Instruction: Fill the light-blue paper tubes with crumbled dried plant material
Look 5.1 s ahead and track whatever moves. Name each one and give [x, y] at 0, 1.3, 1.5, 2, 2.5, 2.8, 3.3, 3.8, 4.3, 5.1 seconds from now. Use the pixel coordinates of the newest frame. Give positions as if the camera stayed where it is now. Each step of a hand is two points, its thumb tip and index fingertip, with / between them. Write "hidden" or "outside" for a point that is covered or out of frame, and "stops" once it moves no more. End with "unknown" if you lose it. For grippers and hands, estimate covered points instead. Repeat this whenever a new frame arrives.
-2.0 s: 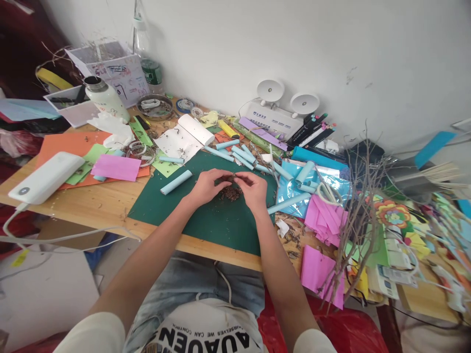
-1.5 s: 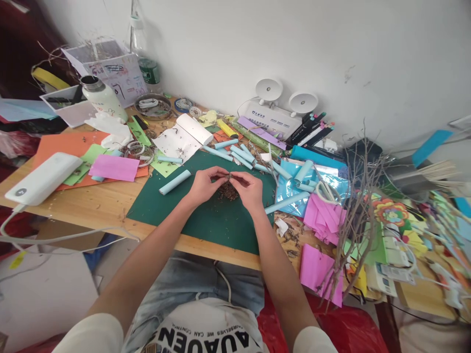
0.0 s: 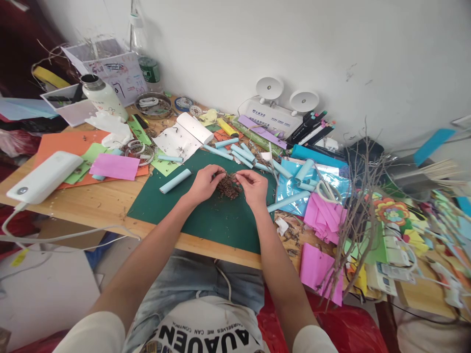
right hand: [237, 175]/[235, 174] [236, 177]/[232, 176] [233, 178]/[231, 172] [230, 181]/[229, 174] [235, 177]/[232, 176] stops

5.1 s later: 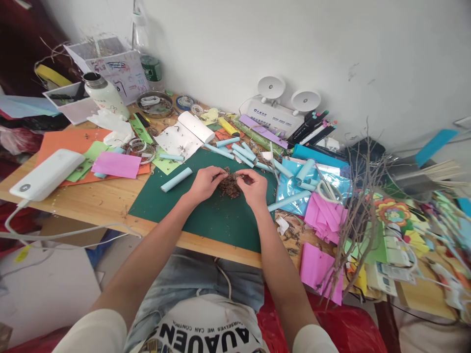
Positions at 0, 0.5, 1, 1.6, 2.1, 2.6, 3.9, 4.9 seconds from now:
left hand: [227, 175]/[227, 179] [227, 174]/[226, 181] [228, 176]/[224, 185] [227, 175]/[227, 180] [224, 175]/[226, 175] [217, 169]/[223, 164] [229, 175]/[231, 176] [225, 180]/[229, 180]

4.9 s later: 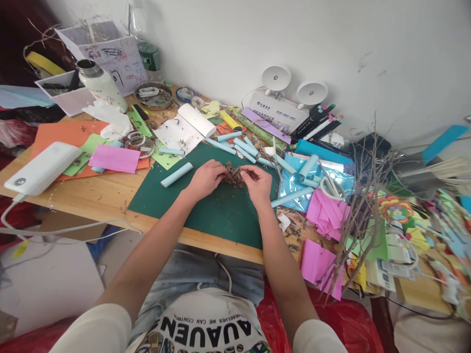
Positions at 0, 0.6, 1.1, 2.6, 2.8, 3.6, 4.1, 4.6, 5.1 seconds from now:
left hand: [227, 176]/[230, 176] [231, 174]/[234, 169] [233, 175]/[235, 170] [229, 172]/[232, 172] [230, 173]/[233, 175] [220, 168]/[222, 166] [223, 175]/[228, 174] [233, 178]/[234, 169] [232, 175]/[233, 167]
right hand: [243, 172]/[241, 169] [238, 174]/[237, 165] [237, 176]/[235, 167] [242, 172]/[239, 168] [238, 174]/[233, 171] [236, 176]/[235, 168] [242, 172]/[238, 169] [235, 175]/[234, 173] [234, 177]/[233, 171]

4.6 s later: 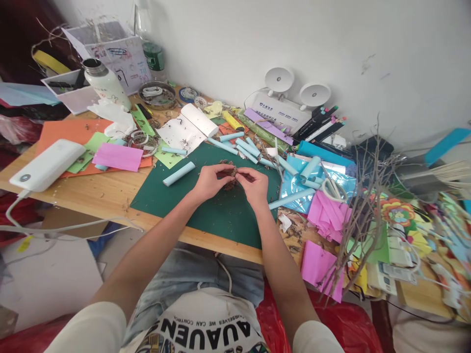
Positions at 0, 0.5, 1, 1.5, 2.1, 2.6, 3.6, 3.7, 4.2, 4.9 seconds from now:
light-blue paper tube: [179, 174] [179, 174] [179, 174] [179, 174] [194, 169] [211, 161] [215, 167] [215, 169] [219, 170] [219, 171]
left hand: [235, 178]/[235, 169] [234, 175]/[235, 166] [233, 175]/[232, 172] [230, 176]/[235, 169] [194, 173]/[196, 165] [214, 166]/[214, 157] [216, 173]/[217, 163] [217, 175]/[218, 165] [219, 178]/[221, 166] [219, 178]/[222, 167]
right hand: [237, 174]/[236, 172] [235, 176]/[234, 171] [240, 174]/[237, 171] [244, 174]/[237, 169] [241, 174]/[240, 168] [240, 174]/[240, 172] [244, 176]/[244, 176] [245, 175]/[245, 175] [248, 172]/[245, 168] [249, 170]/[243, 169]

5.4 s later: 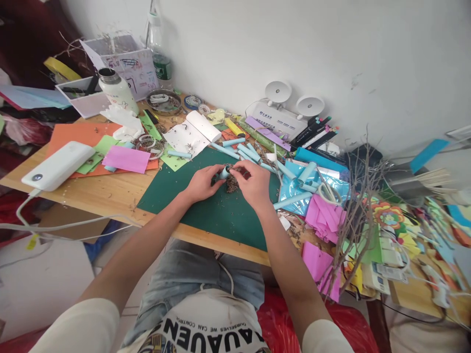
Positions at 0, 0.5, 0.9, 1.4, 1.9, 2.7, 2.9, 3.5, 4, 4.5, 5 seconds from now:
right hand: [232, 169]/[231, 166] [233, 175]/[228, 169] [230, 175]/[224, 171] [256, 175]/[252, 170] [246, 183]/[242, 181] [236, 167]/[231, 164] [230, 167]/[227, 167] [228, 170]/[223, 165] [227, 174]/[223, 172] [226, 170]/[223, 165] [223, 174]/[223, 176]

